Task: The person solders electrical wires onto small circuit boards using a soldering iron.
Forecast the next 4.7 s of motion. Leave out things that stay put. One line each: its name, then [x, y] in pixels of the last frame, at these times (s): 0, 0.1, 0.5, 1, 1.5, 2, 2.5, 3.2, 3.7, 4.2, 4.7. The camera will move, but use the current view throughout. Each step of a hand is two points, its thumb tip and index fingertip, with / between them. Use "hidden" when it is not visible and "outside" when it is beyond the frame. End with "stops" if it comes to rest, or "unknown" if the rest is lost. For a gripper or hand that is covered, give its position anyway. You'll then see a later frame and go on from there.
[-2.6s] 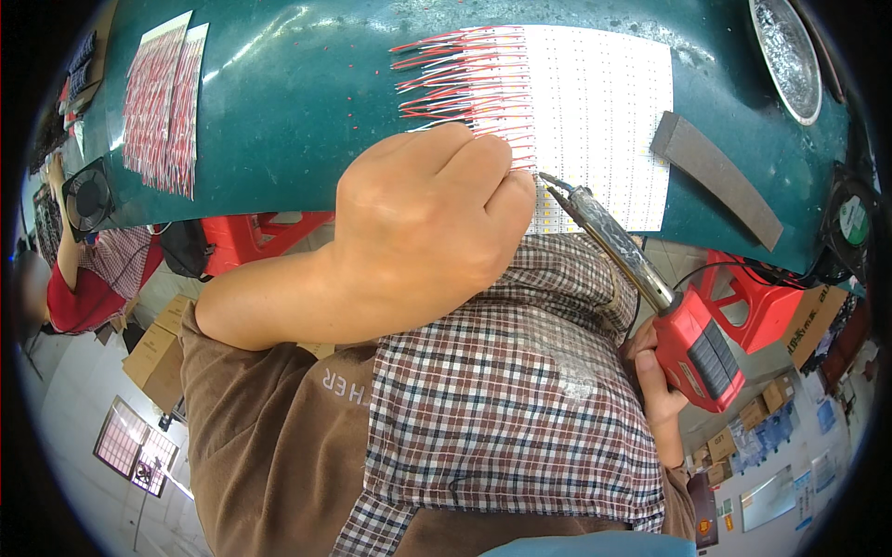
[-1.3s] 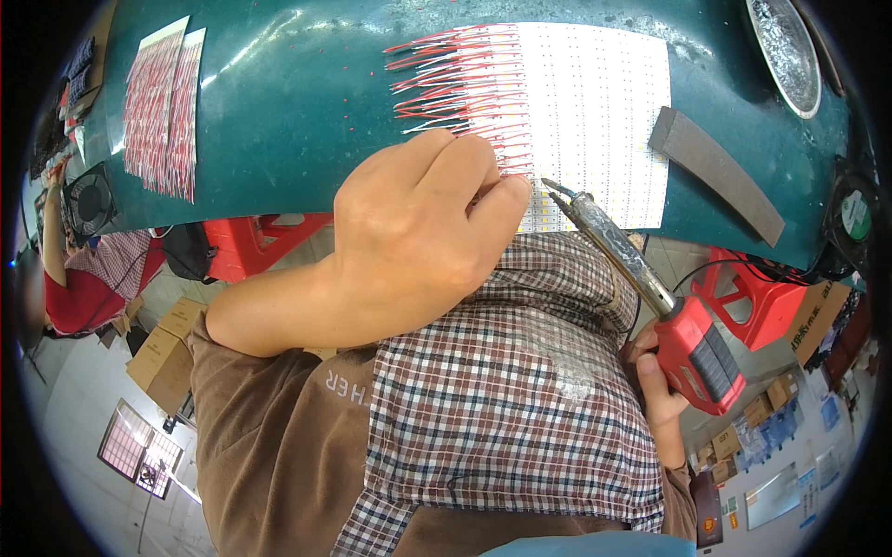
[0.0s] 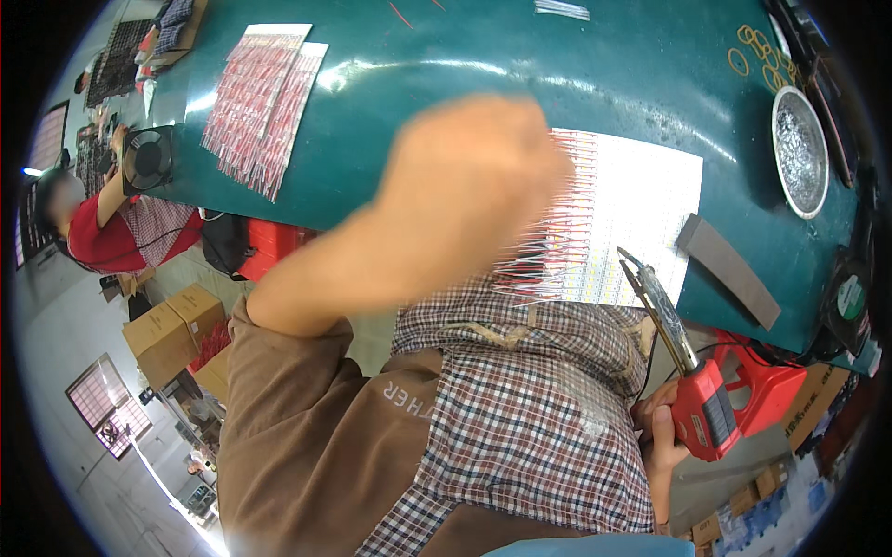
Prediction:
red soldering gun: [693, 373] [696, 374] [695, 368] [696, 372] [681, 383] [671, 378] [682, 380] [677, 385] [671, 381] [684, 385] [688, 379]
short red wire: [400, 14] [397, 10] outside [471, 49] [562, 255] [561, 250] [563, 251] hidden hidden hidden hidden
left hand: [536, 171]/[543, 159] [469, 49]/[468, 25] [409, 19]/[409, 5] [453, 66]/[456, 51] [530, 270]/[564, 259] [532, 267]/[563, 256] [532, 269]/[566, 258] [542, 270]/[563, 264] [542, 270]/[564, 264] [540, 269]/[562, 264] [537, 173]/[533, 164]
right hand: [653, 408]/[657, 401] [659, 405]/[663, 402] [656, 406]/[660, 400] [654, 407]/[656, 403] [643, 417]/[647, 403] [633, 414]/[641, 397] [642, 415]/[647, 399] [638, 419]/[644, 406] [634, 417]/[643, 409] [644, 418]/[648, 401] [651, 411]/[657, 396]

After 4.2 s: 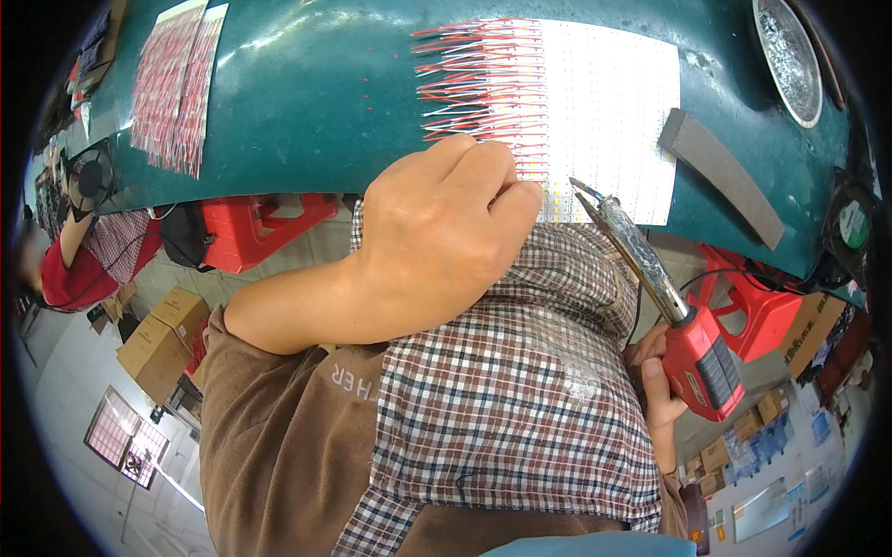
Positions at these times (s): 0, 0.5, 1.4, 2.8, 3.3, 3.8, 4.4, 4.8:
red soldering gun: [684, 322] [689, 314] [688, 317] [675, 320] [672, 324] [662, 319] [680, 321] [681, 309]
left hand: [499, 199]/[524, 190] [476, 84]/[468, 72] [476, 114]/[489, 98] [503, 214]/[536, 191] [497, 208]/[526, 196] [498, 208]/[526, 196] [494, 207]/[521, 194] outside
right hand: [643, 361]/[646, 341] [649, 352]/[655, 335] [648, 358]/[650, 340] [635, 362]/[640, 343] [634, 366]/[640, 345] [629, 365]/[632, 355] [639, 362]/[642, 347] [644, 354]/[648, 337]

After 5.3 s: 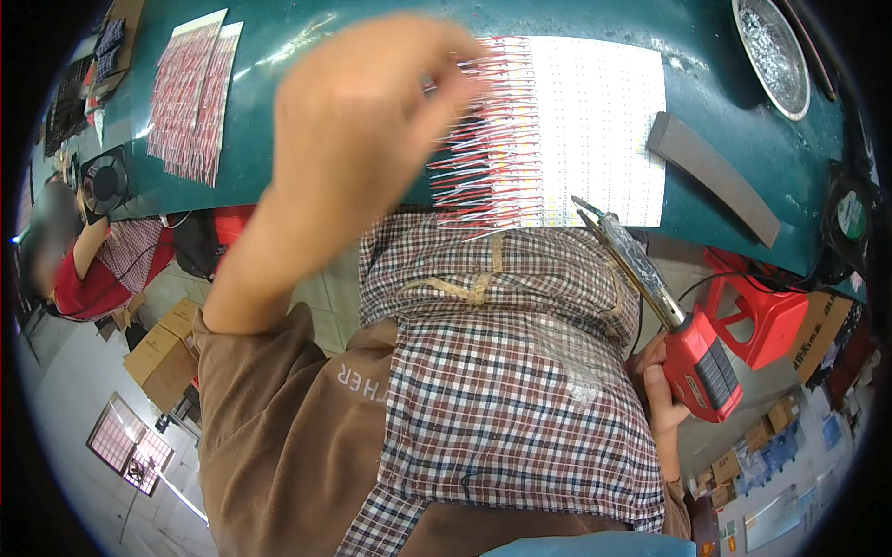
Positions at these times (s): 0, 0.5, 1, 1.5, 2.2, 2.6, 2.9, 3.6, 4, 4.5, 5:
red soldering gun: [682, 327] [663, 331] [659, 326] [665, 329] [678, 327] [703, 314] [725, 302] [758, 283] [768, 276] [794, 205] [719, 189]
short red wire: [453, 77] [488, 173] [488, 173] hidden hidden hidden hidden hidden hidden hidden hidden
bunch of short white wires: hidden hidden hidden hidden hidden hidden outside outside outside [598, 141] [614, 185]
left hand: [461, 89]/[460, 70] [500, 229]/[518, 221] stops
right hand: [642, 370]/[646, 351] [629, 372]/[638, 359] [628, 373]/[634, 361] [630, 372]/[639, 360] [640, 371]/[649, 347] [660, 354]/[665, 333] [678, 341]/[685, 315] [710, 323]/[706, 297] [715, 324]/[715, 291] [693, 279]/[721, 222] [621, 285]/[653, 184]

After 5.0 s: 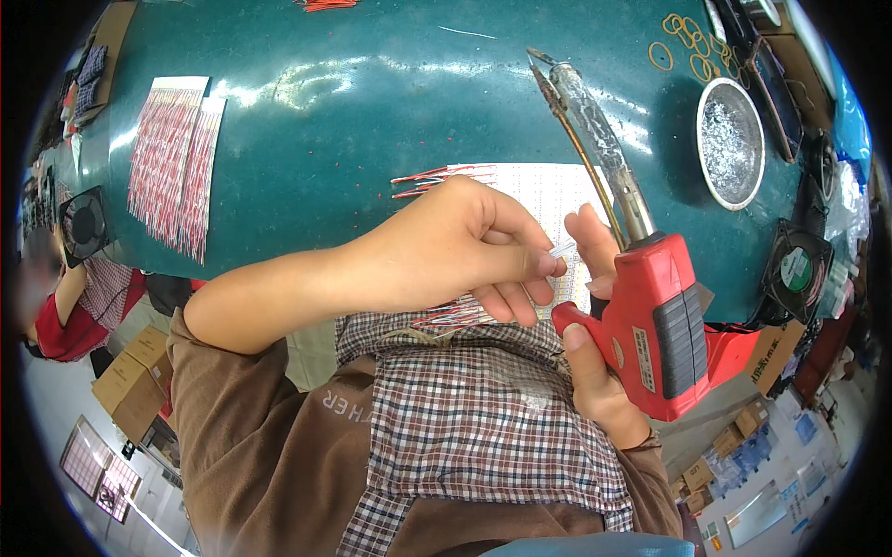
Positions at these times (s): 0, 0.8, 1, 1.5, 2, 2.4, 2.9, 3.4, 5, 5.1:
red soldering gun: [644, 253] [661, 320] [647, 321] [639, 314] [651, 320] [652, 324] [643, 322] [641, 321] [647, 327] [647, 326]
left hand: [544, 256]/[548, 274] [463, 201]/[494, 176] [463, 204]/[493, 177] [463, 207]/[495, 179] [461, 210]/[492, 179] [458, 213]/[494, 181] [461, 214]/[496, 187] [461, 213]/[493, 185] [456, 220]/[489, 193] [455, 220]/[488, 193]
right hand: [562, 330]/[590, 251] [607, 361]/[623, 331] [602, 361]/[608, 343] [599, 354]/[599, 355] [602, 362]/[605, 353] [605, 363]/[610, 344] [599, 364]/[600, 358] [600, 361]/[602, 357] [599, 366]/[601, 364] [603, 367]/[605, 364]

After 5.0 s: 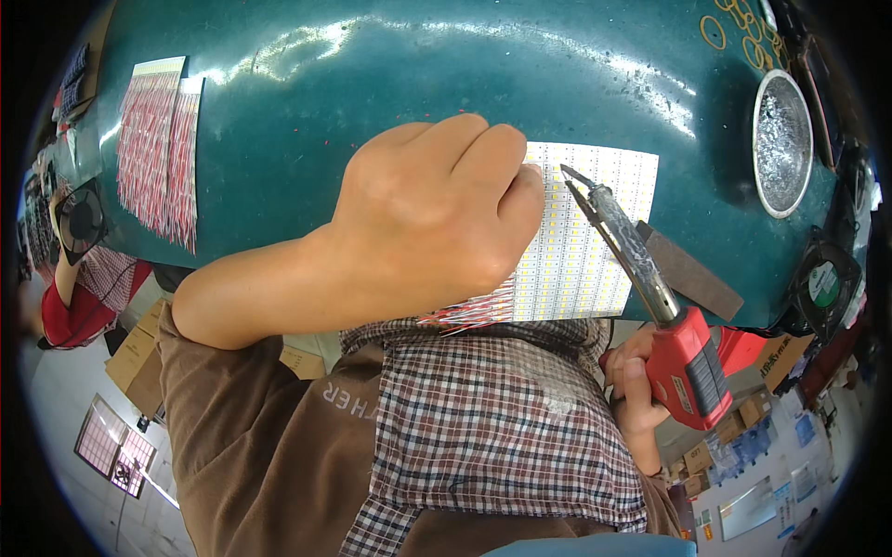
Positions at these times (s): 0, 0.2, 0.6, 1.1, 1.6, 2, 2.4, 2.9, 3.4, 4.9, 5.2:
left hand: [478, 195]/[518, 166] [477, 195]/[517, 166] [481, 204]/[529, 172] [487, 203]/[528, 175] [485, 205]/[525, 174] [481, 198]/[525, 169] [479, 205]/[526, 175] [486, 209]/[533, 174] [488, 212]/[530, 181] [489, 218]/[530, 188] [492, 226]/[532, 196]

